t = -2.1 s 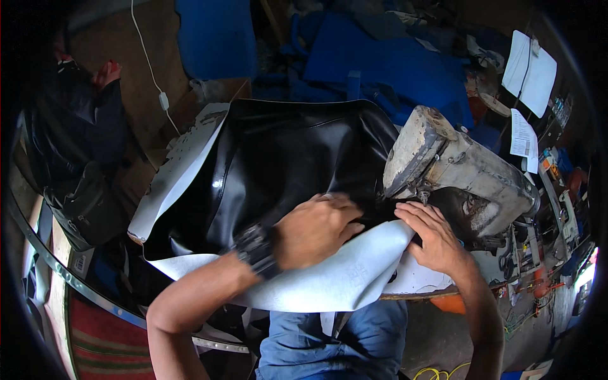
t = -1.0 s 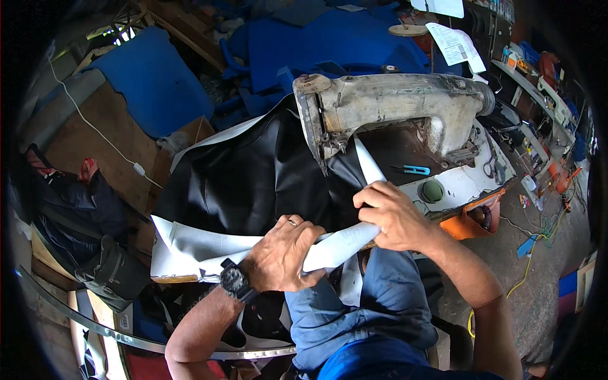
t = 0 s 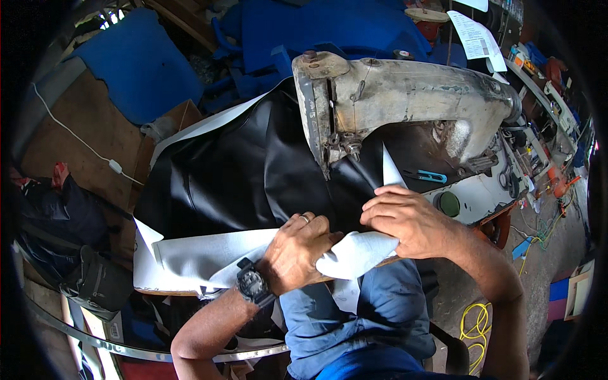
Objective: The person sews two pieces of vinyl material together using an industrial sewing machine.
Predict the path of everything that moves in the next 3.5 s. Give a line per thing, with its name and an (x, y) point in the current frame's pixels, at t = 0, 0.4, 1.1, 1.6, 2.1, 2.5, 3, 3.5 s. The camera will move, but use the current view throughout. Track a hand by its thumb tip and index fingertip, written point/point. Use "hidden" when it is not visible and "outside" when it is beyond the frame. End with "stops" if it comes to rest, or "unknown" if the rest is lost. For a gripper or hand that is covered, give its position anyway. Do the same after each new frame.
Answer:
black vinyl cover with white backing: (264, 182) (265, 183) (264, 183) (265, 177) (265, 171) (264, 162) (260, 158) (258, 176)
left hand: (336, 266)/(336, 240) (331, 269)/(339, 241) (330, 269)/(340, 244) (316, 250)/(336, 229) (309, 241)/(329, 221) (317, 228)/(326, 206) (314, 211)/(324, 192) (319, 253)/(330, 239)
right hand: (385, 238)/(370, 227) (372, 253)/(362, 234) (375, 244)/(367, 233) (377, 229)/(363, 220) (372, 218)/(358, 210) (367, 205)/(354, 196) (363, 194)/(352, 184) (371, 225)/(358, 221)

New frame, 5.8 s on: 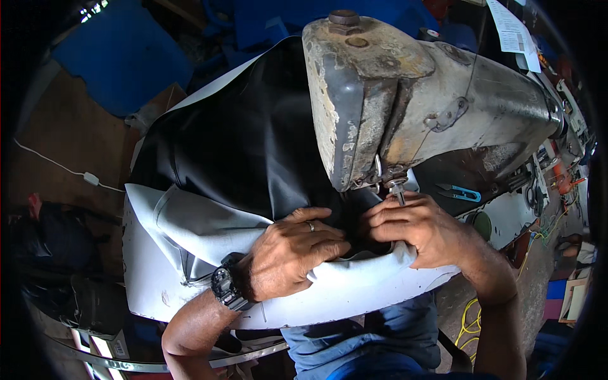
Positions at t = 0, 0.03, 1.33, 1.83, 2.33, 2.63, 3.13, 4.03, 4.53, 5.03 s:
black vinyl cover with white backing: (261, 171) (261, 171) (258, 161) (261, 162) (260, 163) (259, 162) (257, 162) stops
left hand: (318, 269)/(348, 245) (319, 269)/(349, 245) (326, 244)/(343, 225) (331, 249)/(345, 229) (322, 252)/(341, 233) (334, 252)/(341, 230) (326, 243)/(340, 232) (326, 229)/(338, 219) (318, 246)/(336, 227) (317, 247)/(334, 225)
right hand: (384, 265)/(373, 238) (385, 264)/(373, 238) (377, 237)/(356, 210) (376, 247)/(365, 231) (386, 244)/(367, 232) (384, 239)/(367, 228) (384, 237)/(365, 229) (371, 228)/(356, 218) (383, 234)/(363, 225) (384, 230)/(360, 222)

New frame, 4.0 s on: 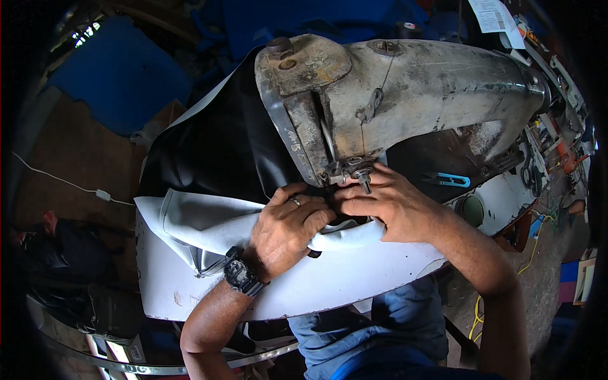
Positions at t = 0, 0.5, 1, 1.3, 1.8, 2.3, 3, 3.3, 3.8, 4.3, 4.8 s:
black vinyl cover with white backing: (249, 166) (250, 170) (248, 170) (247, 169) (245, 172) (245, 175) (243, 181) (240, 188) (243, 193) (241, 194) (241, 201)
left hand: (318, 224)/(329, 213) (314, 240)/(327, 221) (313, 241)/(326, 220) (314, 239)/(325, 216) (310, 234)/(324, 212) (312, 235)/(326, 211) (323, 231)/(332, 208) (333, 233)/(337, 211) (340, 231)/(339, 210) (344, 226)/(342, 207) (360, 257)/(348, 208)
right hand: (362, 220)/(345, 211) (375, 225)/(355, 218) (377, 222)/(351, 215) (375, 218)/(350, 211) (376, 216)/(354, 210) (377, 212)/(355, 205) (368, 208)/(356, 201) (374, 202)/(365, 196) (375, 199)/(364, 191) (375, 193)/(363, 185) (376, 187)/(361, 176)

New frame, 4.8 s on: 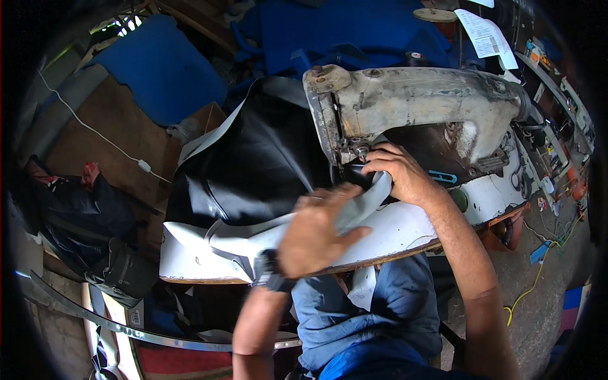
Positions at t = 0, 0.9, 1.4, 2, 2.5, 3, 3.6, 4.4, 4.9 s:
black vinyl cover with white backing: (271, 179) (265, 231) (271, 222) (272, 215) (275, 216) (274, 214) (272, 210) (268, 214) (267, 221)
left hand: (360, 231)/(353, 189) (350, 235)/(340, 205) (328, 228)/(335, 218) (331, 226)/(349, 205) (331, 234)/(350, 214) (329, 231)/(346, 211) (325, 220)/(341, 200) (324, 228)/(332, 198) (350, 260)/(347, 200)
right hand: (379, 182)/(367, 171) (366, 226)/(360, 213) (374, 208)/(364, 202) (373, 204)/(362, 198) (373, 215)/(366, 209) (371, 211)/(363, 204) (368, 202)/(358, 196) (377, 231)/(370, 224) (372, 248)/(365, 236)

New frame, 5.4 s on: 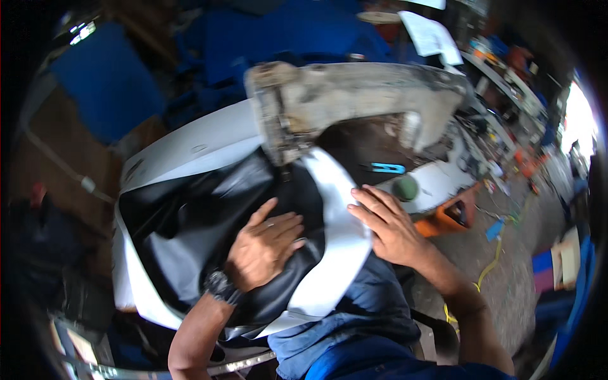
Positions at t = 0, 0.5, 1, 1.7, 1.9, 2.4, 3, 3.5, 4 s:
left hand: (298, 244)/(300, 228) (300, 244)/(296, 230) (301, 247)/(298, 230) (290, 250)/(293, 228) (292, 255)/(297, 235) (293, 251)/(296, 233) (291, 240)/(292, 224) (288, 226)/(286, 213) (283, 211)/(282, 199)
right hand: (363, 231)/(352, 207) (380, 208)/(381, 183) (298, 228)/(293, 194) (315, 246)/(306, 218) (317, 248)/(309, 222) (320, 244)/(312, 222) (318, 232)/(310, 214) (315, 218)/(305, 202) (309, 203)/(298, 188)

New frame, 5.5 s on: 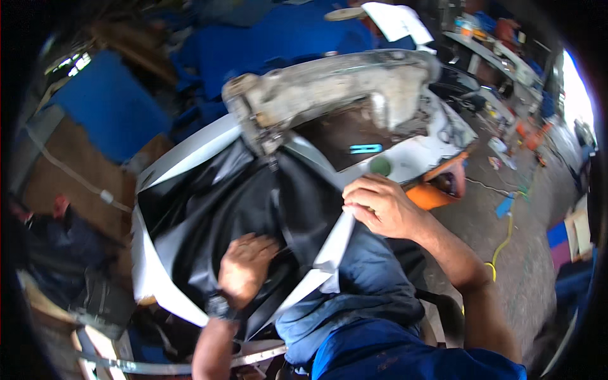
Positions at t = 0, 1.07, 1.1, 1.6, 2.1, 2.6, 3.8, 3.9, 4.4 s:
light blue thread snips: (362, 149) (362, 149) (362, 149) (362, 144) (305, 173) (303, 176) (352, 140) (362, 139) (373, 143)
left hand: (270, 258)/(273, 249) (287, 216)/(280, 219) (286, 209)/(280, 212) (290, 179)/(288, 178) (283, 172)/(289, 177) (281, 169)/(289, 175) (308, 264)/(316, 254) (307, 268)/(303, 236) (298, 241)/(290, 228)
right hand: (348, 211)/(353, 206) (326, 197)/(325, 192) (328, 192)/(328, 188) (370, 147)/(360, 140) (310, 172)/(304, 168) (303, 183)/(308, 179) (346, 147)/(346, 140) (360, 143)/(357, 136) (302, 205)/(295, 185)

